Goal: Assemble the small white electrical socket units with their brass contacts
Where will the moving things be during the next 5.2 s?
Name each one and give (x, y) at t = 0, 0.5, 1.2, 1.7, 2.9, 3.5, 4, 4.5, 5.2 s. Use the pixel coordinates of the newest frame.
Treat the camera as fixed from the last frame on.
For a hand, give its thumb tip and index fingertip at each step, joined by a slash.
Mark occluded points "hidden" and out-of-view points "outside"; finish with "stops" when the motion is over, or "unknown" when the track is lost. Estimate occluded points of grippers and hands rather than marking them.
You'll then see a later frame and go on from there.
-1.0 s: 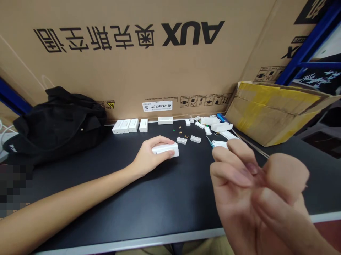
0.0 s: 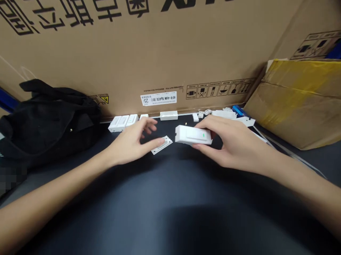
white switch housing with green indicator: (193, 135) (196, 136) (177, 155) (178, 161) (173, 155) (174, 157) (170, 158) (165, 151) (148, 121)
long white back plate: (162, 145) (171, 151) hidden hidden hidden hidden hidden hidden hidden
left hand: (165, 140)/(157, 127) (167, 157)/(166, 143) (172, 170)/(164, 144) (174, 175)/(171, 148) (165, 164)/(171, 148) (168, 153)/(174, 143) (169, 147)/(173, 142) (169, 154)/(162, 144) (147, 127)/(148, 119)
right hand: (194, 144)/(195, 139) (198, 144)/(202, 143) (181, 167)/(182, 162) (180, 172)/(181, 167) (178, 165)/(195, 166) (180, 169)/(174, 153) (169, 171)/(183, 164) (160, 163)/(176, 154) (196, 136)/(200, 130)

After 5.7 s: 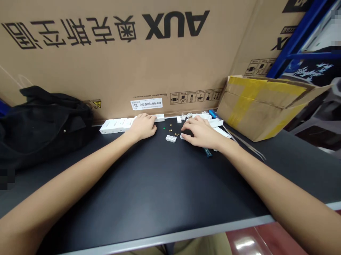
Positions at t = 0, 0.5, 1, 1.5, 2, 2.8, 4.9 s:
white open socket frame: (158, 118) (163, 117) (156, 151) (160, 155) (160, 159) stops
left hand: (157, 126)/(156, 119) (157, 117)/(157, 119) (154, 134)/(149, 144) (158, 139)/(153, 148) (160, 145)/(158, 145) (138, 125)/(134, 122) (108, 132)/(103, 126)
right hand: (181, 136)/(182, 131) (183, 137)/(183, 136) (179, 137)/(182, 134) (175, 143)/(172, 136) stops

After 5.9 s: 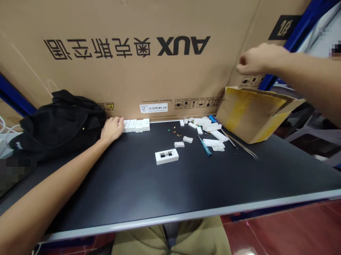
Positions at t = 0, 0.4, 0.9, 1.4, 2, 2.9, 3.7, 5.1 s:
small white insert plate with holes: (188, 140) (188, 140) (191, 138) (190, 151) (182, 151) (186, 152) stops
white rectangular rocker cover: (200, 130) (200, 130) (200, 130) (200, 130) (200, 130) (200, 130) (200, 130) (193, 132)
left hand: (125, 125)/(122, 121) (125, 120)/(122, 119) (131, 118)/(127, 117) (169, 162)/(164, 156) (163, 161)/(161, 157) (165, 150)/(171, 153) (169, 146)/(178, 148) (168, 148)/(176, 146)

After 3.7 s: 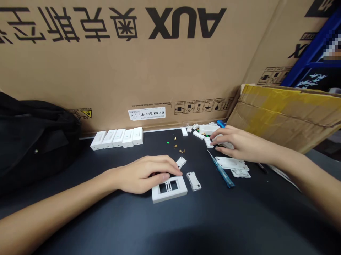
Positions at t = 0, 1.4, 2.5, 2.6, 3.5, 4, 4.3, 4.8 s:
white open socket frame: (169, 188) (166, 192) (162, 197) (161, 199) (179, 193) (175, 178) (171, 169) (166, 141)
small white insert plate with holes: (194, 181) (194, 181) (194, 181) (194, 181) (196, 173) (204, 179) stops
white rectangular rocker cover: (209, 142) (203, 151) (205, 160) stops
left hand: (169, 175)/(182, 178) (167, 176)/(179, 173) (166, 192)/(160, 186) (168, 190)/(161, 188) (167, 194)/(170, 190) (170, 188)/(161, 183) (166, 163)/(157, 171) (159, 138)/(160, 147)
right hand: (214, 148)/(211, 148) (201, 153)/(201, 152) (194, 164)/(196, 162) (193, 174)/(191, 165) (198, 180)/(187, 174) (201, 188)/(195, 176) (200, 171)/(198, 167) (204, 167)/(200, 166)

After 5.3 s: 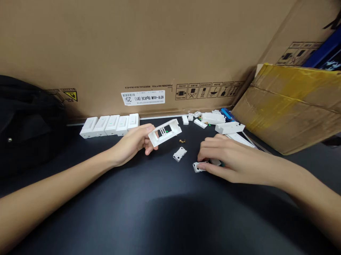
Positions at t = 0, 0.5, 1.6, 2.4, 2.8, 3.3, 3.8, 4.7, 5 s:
white open socket frame: (165, 132) (165, 127) (157, 141) (171, 190) (175, 189) (176, 195) (165, 188) (174, 174) (180, 170)
white open socket frame: (230, 128) (230, 128) (230, 128) (230, 128) (230, 128) (230, 128) (230, 128) (226, 128) (232, 118)
small white insert plate with holes: (200, 166) (200, 164) (199, 165) (198, 167) (198, 169) (197, 178) (205, 173) stops
small white insert plate with holes: (180, 154) (180, 154) (180, 154) (175, 151) (189, 160) (201, 166) stops
left hand: (158, 126)/(155, 140) (160, 135)/(164, 136) (158, 162)/(147, 142) (166, 207)/(171, 181) (161, 180)/(174, 184) (159, 188)/(178, 190) (157, 186)/(161, 188) (168, 170)/(171, 169) (170, 178)/(169, 176)
right hand: (199, 168)/(203, 170) (197, 168)/(193, 165) (199, 170)/(190, 165) (188, 170)/(174, 156) (195, 180)/(183, 157) (198, 179)/(198, 162) (227, 144)/(224, 144) (228, 132)/(228, 134) (224, 124)/(228, 122)

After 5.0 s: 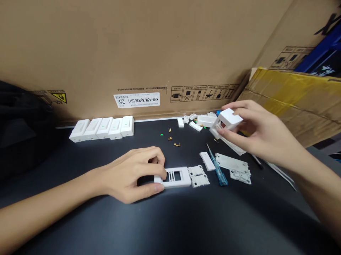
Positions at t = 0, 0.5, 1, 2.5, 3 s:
white open socket frame: (173, 177) (171, 196) (170, 196) (171, 196) (145, 137)
white open socket frame: (226, 123) (190, 144) (171, 158) (168, 157) (168, 157)
left hand: (162, 185)/(162, 182) (157, 203)/(165, 184) (163, 173)/(168, 152) (156, 206)/(164, 203) (146, 140)/(139, 140)
right hand: (218, 128)/(222, 126) (190, 146)/(191, 128) (182, 168)/(175, 149) (212, 178)/(200, 169) (208, 175)/(197, 177)

